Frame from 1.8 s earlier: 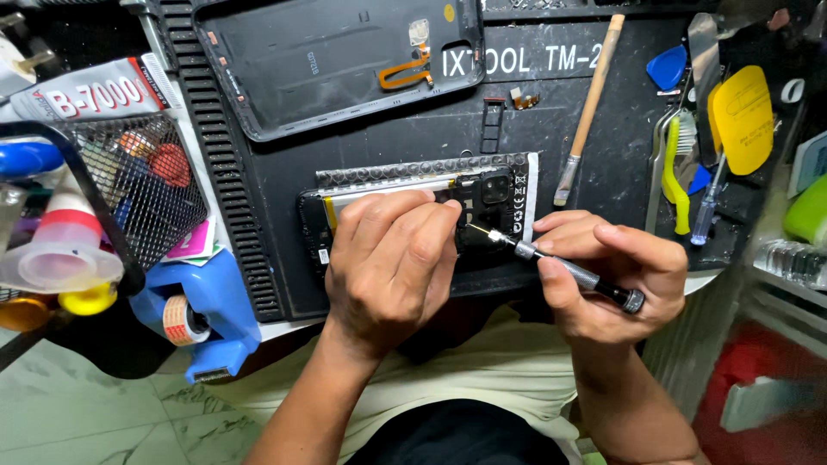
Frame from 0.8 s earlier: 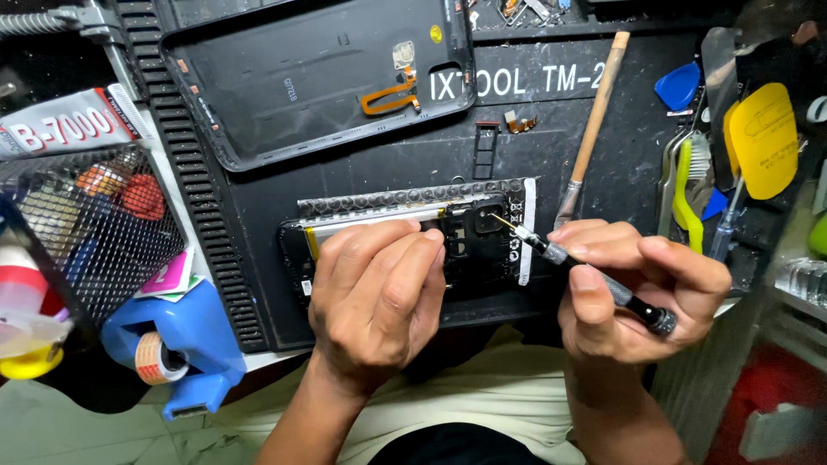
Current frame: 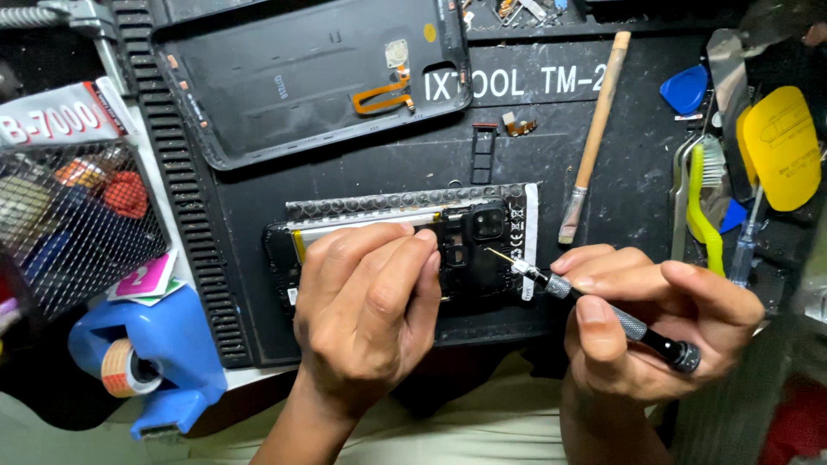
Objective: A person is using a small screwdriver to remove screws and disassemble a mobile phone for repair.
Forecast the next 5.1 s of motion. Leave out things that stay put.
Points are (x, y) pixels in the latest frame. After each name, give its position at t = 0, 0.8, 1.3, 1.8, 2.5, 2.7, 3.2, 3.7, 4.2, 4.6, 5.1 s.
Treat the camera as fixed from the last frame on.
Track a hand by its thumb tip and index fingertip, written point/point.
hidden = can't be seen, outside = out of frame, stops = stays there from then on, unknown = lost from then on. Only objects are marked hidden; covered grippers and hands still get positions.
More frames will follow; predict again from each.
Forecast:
black and silver precision screwdriver: (594, 307) (553, 306) (542, 314) (539, 318) (541, 317) (529, 328) (498, 298) (449, 303) (452, 306) (451, 298) hidden
opened smartphone with exposed battery: (388, 260) (383, 267) (381, 272) (381, 273) (380, 274) (377, 277) stops
left hand: (429, 255)/(426, 242) (421, 268)/(422, 251) (418, 268)/(419, 256) (417, 269)/(418, 257) (416, 273)/(418, 259) (409, 274)/(415, 264) (401, 277)/(409, 263) (411, 280)/(413, 269) (415, 278)/(418, 263) stops
right hand: (596, 301)/(678, 279) (546, 302)/(624, 278) (534, 306)/(615, 286) (528, 312)/(607, 292) (510, 301)/(540, 316) (495, 306)/(526, 326) (503, 308)/(512, 313) (468, 284)/(470, 256) (449, 294)/(436, 253) (475, 287)/(440, 242) (475, 286)/(442, 249)

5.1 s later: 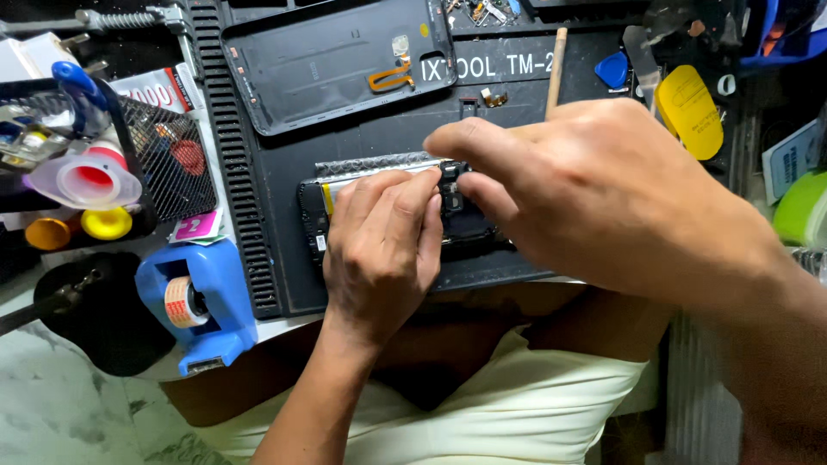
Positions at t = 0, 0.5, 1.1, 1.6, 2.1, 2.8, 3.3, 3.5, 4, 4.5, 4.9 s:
black and silver precision screwdriver: hidden hidden (471, 192) (502, 178) (526, 224) (602, 229) (592, 267) (599, 282) (603, 303) (598, 310) (626, 286)
left hand: (433, 192)/(436, 173) (433, 193)/(435, 174) (426, 196)/(430, 176) (431, 191)/(434, 172) (435, 189)/(437, 170) (431, 201)/(423, 178) (460, 245)/(431, 190) (461, 246)/(447, 195) (465, 260)/(448, 211) (477, 259)/(458, 208) (459, 269)/(432, 223)
right hand: (476, 178)/(453, 143) (473, 187)/(444, 143) (471, 208)/(433, 133) (462, 181)/(457, 119) (513, 235)/(486, 237) (613, 235)/(675, 211) (615, 290)/(673, 272) (624, 304)/(686, 293) (618, 330)/(690, 323) (608, 329)/(686, 338) (642, 313)/(725, 296)

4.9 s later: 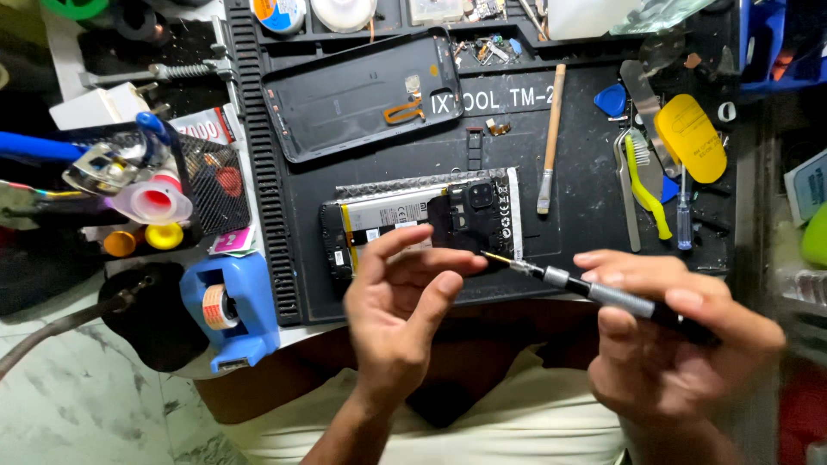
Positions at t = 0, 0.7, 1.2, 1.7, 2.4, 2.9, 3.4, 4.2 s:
black and silver precision screwdriver: (600, 293) (514, 265) (503, 261) (447, 253) (452, 258) (455, 262) (469, 262) (466, 267)
left hand: (451, 277)/(428, 235) (440, 248)/(425, 239) (438, 249)/(424, 240) (443, 254)/(421, 219) (441, 258)/(418, 223) (443, 256)/(421, 220) (445, 259)/(422, 221) (445, 266)/(423, 227)
right hand: (615, 318)/(688, 302) (524, 280)/(545, 248) (509, 278)/(525, 250) (457, 261)/(470, 260) (458, 267)/(431, 248) (463, 268)/(437, 228) (468, 268)/(437, 240) (473, 274)/(431, 235)

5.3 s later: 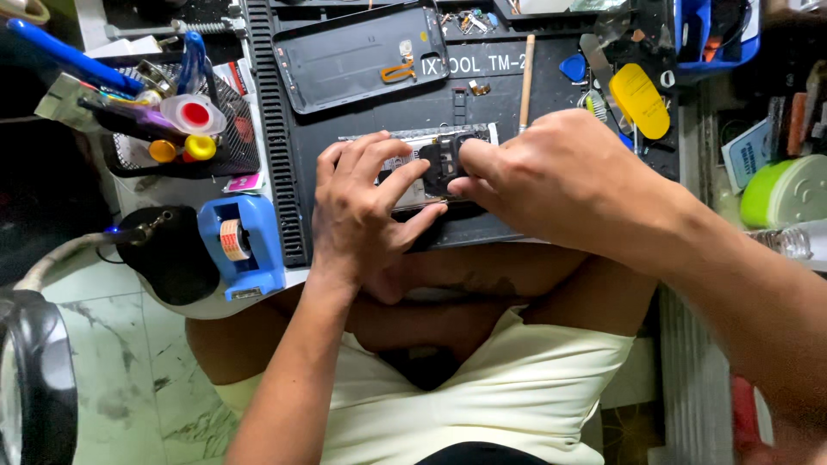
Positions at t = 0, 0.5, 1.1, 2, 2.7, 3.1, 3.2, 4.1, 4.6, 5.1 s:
black and silver precision screwdriver: hidden (470, 192) (473, 190) (478, 187) (479, 183) (463, 190) (472, 188) (564, 170) (503, 199) (494, 202)
opened smartphone with exposed battery: (407, 174) (405, 174) (406, 175) (406, 172) (405, 173) (408, 173) (409, 169) (408, 162) stops
left hand: (444, 203)/(424, 166) (444, 203)/(424, 166) (443, 203)/(423, 165) (443, 202)/(424, 164) (443, 202)/(423, 165) (444, 201)/(426, 164) (445, 200)/(427, 163) (433, 187)/(431, 165) (437, 178)/(432, 158) (431, 172)/(446, 154)
right hand: (457, 197)/(498, 174) (482, 197)/(493, 180) (474, 197)/(501, 170) (503, 193)/(492, 181) (495, 191)/(481, 172) (473, 204)/(490, 178) (460, 196)/(501, 172) (533, 166)/(541, 156) (497, 160)/(476, 161) (496, 175)/(472, 165)

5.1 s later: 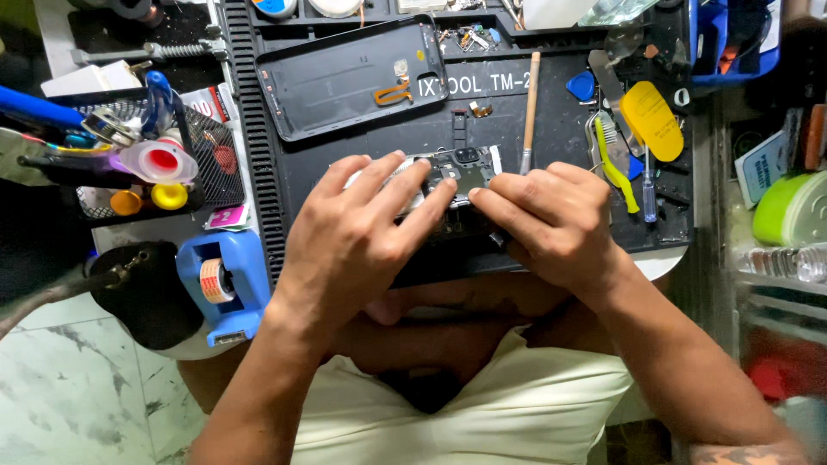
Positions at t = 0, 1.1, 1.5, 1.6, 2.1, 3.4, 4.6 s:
black and silver precision screwdriver: (499, 238) (564, 194) (562, 202) (563, 200) (546, 205) (554, 207) (511, 219)
left hand: (429, 204)/(446, 185) (452, 226)/(403, 151) stops
right hand: (501, 209)/(474, 195) (558, 202)/(580, 180) (559, 209)/(583, 189) (559, 210)/(585, 188) (544, 215)/(565, 192) (548, 220)/(591, 188) (533, 243)/(527, 238)

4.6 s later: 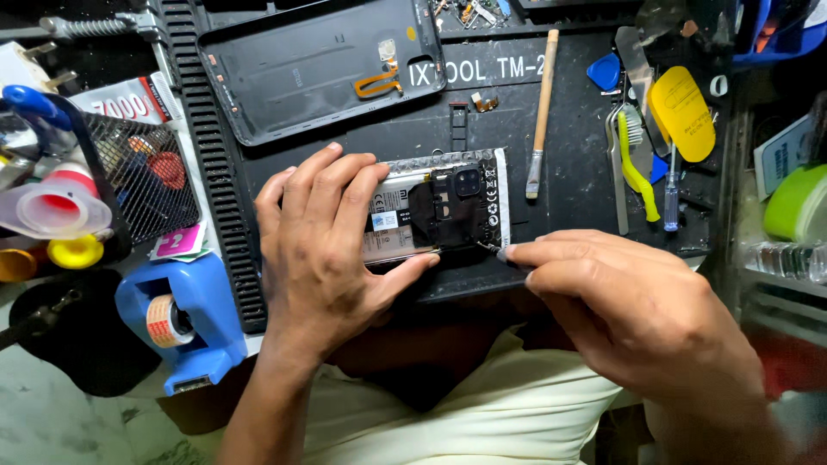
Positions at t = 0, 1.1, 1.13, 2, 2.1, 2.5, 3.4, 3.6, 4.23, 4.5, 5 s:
black and silver precision screwdriver: (514, 257) (563, 209) (560, 212) (543, 195) (543, 194) (542, 193) (547, 186) (548, 188) (572, 194) (571, 197) (571, 210)
opened smartphone with exposed battery: (388, 217) (385, 217) (385, 217) (390, 216) (390, 214) (393, 215) (400, 209) (401, 209) (400, 217) (401, 229) (395, 235)
left hand: (435, 254)/(382, 171) (434, 256)/(381, 171) (434, 256)/(382, 171) (436, 254)/(385, 169) (435, 253)/(385, 169) (438, 250)/(387, 169) (447, 239)/(390, 170) (448, 240)/(391, 169) (450, 256)/(396, 174) (451, 269)/(390, 181) (426, 252)/(367, 172)
right hand: (541, 287)/(533, 283) (555, 213)/(592, 218) (553, 217)/(592, 219) (543, 200)/(548, 209) (541, 199)/(544, 208) (536, 198)/(541, 207) (540, 197)/(546, 200) (543, 197)/(548, 200) (564, 195)/(578, 173) (569, 200)/(576, 171) (563, 206)/(564, 191)

